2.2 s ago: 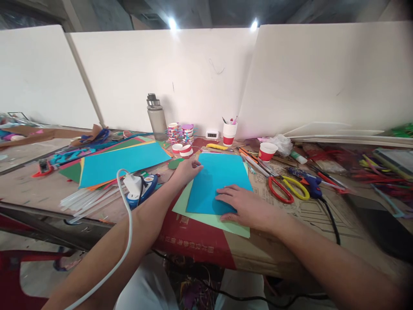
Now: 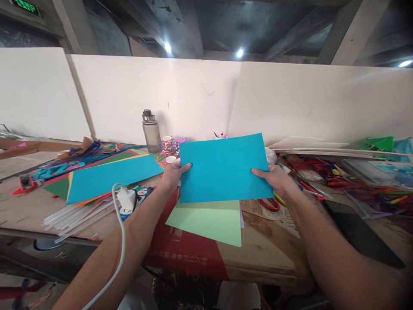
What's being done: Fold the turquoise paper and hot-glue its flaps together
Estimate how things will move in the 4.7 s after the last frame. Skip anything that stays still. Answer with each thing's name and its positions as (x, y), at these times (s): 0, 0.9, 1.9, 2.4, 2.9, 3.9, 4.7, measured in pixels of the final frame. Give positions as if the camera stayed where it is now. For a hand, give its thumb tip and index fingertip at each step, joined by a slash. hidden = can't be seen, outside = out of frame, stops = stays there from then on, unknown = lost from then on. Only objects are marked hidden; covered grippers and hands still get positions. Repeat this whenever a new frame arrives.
turquoise paper sheet: (223, 169) (221, 158) (214, 133) (220, 141) (205, 191) (210, 196) (213, 186)
left hand: (194, 164)/(194, 163) (192, 161)/(192, 156) (184, 157)/(187, 153) (194, 164)/(194, 157) unknown
right hand: (251, 170)/(251, 169) (255, 162)/(252, 160) (232, 181)/(233, 179) (236, 174)/(233, 175) (235, 199)/(222, 184) (230, 228)/(220, 210) (232, 197)/(232, 202)

